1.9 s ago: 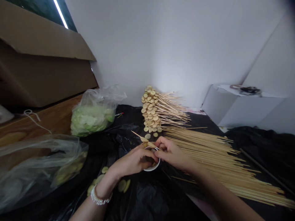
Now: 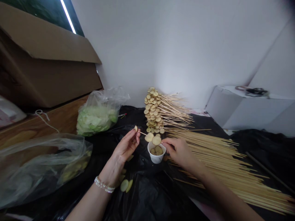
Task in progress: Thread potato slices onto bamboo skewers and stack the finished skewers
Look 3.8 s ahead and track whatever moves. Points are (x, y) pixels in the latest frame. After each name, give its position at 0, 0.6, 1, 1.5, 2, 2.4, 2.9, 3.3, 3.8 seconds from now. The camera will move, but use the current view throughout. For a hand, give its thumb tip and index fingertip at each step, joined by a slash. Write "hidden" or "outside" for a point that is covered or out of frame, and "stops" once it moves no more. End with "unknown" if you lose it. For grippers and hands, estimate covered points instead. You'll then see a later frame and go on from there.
left hand: (136, 132)/(136, 128) (137, 132)/(137, 129) (137, 132)/(137, 129) (138, 132)/(138, 130) (139, 132)/(139, 131) (139, 133)/(139, 131) stops
right hand: (163, 144)/(159, 148) (163, 144)/(159, 149) (165, 143)/(162, 147) (164, 145)/(162, 150) (164, 145)/(163, 152) (164, 146)/(163, 153) (164, 147)/(163, 154) (165, 149)/(160, 150) (165, 149)/(160, 150)

